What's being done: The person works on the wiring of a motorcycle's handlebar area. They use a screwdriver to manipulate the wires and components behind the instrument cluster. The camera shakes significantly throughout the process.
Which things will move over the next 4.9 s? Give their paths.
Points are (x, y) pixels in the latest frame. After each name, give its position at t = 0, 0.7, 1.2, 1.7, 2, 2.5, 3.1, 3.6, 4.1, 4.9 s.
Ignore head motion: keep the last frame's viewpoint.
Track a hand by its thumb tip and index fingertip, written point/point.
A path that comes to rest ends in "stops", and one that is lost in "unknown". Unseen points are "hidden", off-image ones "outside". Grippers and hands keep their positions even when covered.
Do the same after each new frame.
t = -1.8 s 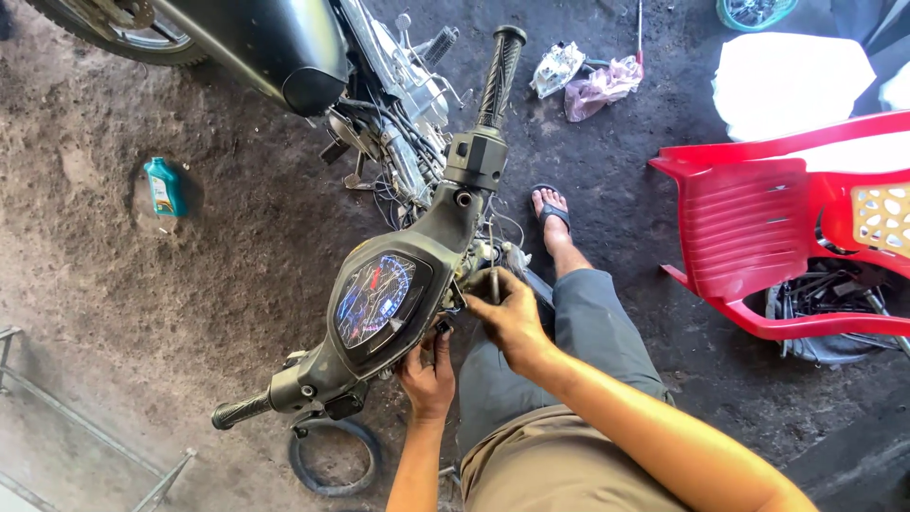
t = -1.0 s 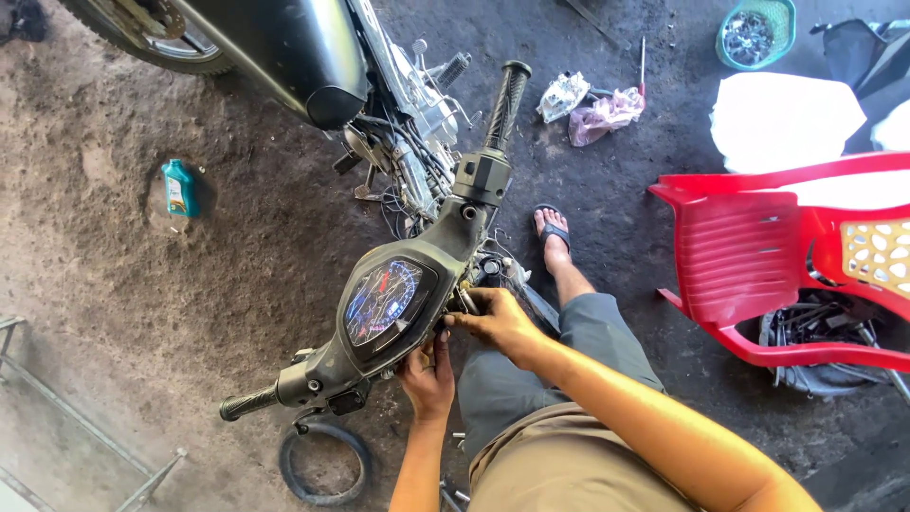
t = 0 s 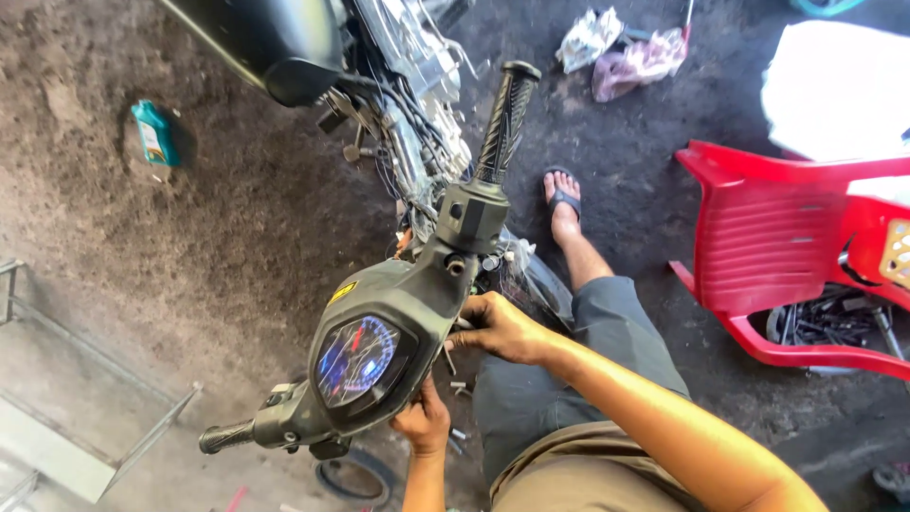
metal tester screwdriver with wire lead: (464, 324) (465, 318) (512, 333) (504, 346) (497, 347) (500, 360) (504, 359) (498, 339) (492, 335) (507, 336)
right hand: (447, 344)/(437, 330) (451, 334)/(439, 312) (526, 304)/(504, 326) (483, 360)/(494, 341) (477, 357)/(483, 336) (475, 361)/(475, 337) (477, 364)/(484, 340) (477, 352)/(485, 331) (476, 352)/(480, 325) (487, 351)/(494, 331)

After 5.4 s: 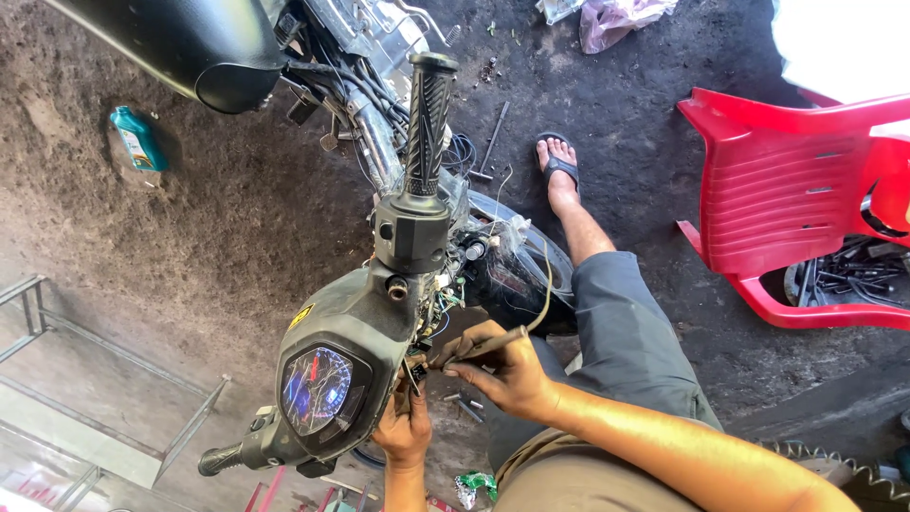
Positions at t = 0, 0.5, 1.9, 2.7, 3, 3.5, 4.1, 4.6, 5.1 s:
metal tester screwdriver with wire lead: (491, 344) (481, 362) (476, 362) (451, 356) (462, 311) (435, 347) (429, 343) (439, 324) (436, 325)
left hand: (417, 381)/(401, 366) (418, 383)/(403, 365) (416, 381)/(402, 362) (424, 376)/(411, 368) (424, 380)/(411, 373) (419, 375)/(410, 370) (402, 389)/(380, 384) (400, 388)/(383, 380) (398, 381)/(386, 373)
right hand: (456, 369)/(465, 348) (448, 377)/(454, 354) (443, 373)/(448, 351) (450, 363)/(434, 347) (442, 337)/(442, 327) (420, 363)/(417, 353) (408, 362)/(405, 341) (424, 338)/(420, 319) (423, 342)/(419, 326)

